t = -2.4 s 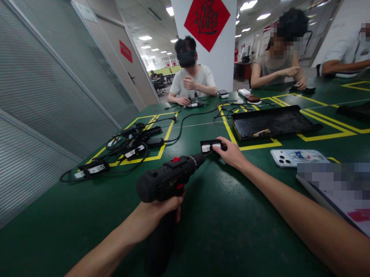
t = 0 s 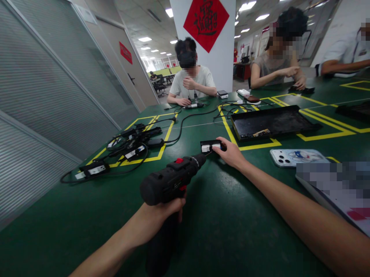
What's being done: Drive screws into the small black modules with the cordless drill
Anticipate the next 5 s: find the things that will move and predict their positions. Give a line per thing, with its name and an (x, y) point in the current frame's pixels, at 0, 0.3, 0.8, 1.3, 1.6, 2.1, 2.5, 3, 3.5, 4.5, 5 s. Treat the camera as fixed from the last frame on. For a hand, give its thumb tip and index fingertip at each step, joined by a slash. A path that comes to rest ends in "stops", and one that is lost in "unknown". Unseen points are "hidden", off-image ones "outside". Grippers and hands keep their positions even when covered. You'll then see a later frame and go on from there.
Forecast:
black cordless drill: (171, 187) (170, 187) (170, 187) (170, 187) (171, 187) (171, 188) (171, 188) (171, 189) (192, 215) (236, 202) (229, 203)
black module housing: (213, 144) (212, 144) (212, 144) (212, 144) (213, 144) (212, 144) (212, 144) (213, 144) (212, 144) (210, 148) (209, 150)
small black retaining clip: (211, 147) (211, 147) (211, 147) (211, 147) (211, 147) (210, 147) (210, 147) (210, 148) (210, 148) (210, 152) (209, 155)
left hand: (186, 198)/(188, 199) (186, 199)/(189, 198) (186, 198)/(188, 198) (186, 199)/(188, 199) (187, 198)/(188, 200) (186, 198)/(188, 200) (186, 199)/(189, 200) (186, 199)/(188, 200) (190, 227)/(196, 208) (234, 230)/(232, 187) unknown

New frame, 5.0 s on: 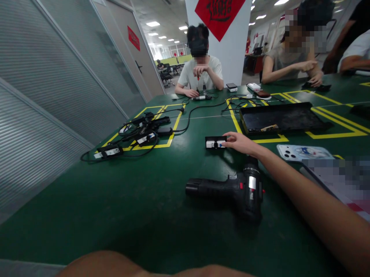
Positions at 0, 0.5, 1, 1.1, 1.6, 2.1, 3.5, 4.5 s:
small black retaining clip: (216, 145) (219, 142) hidden hidden hidden hidden hidden (127, 170)

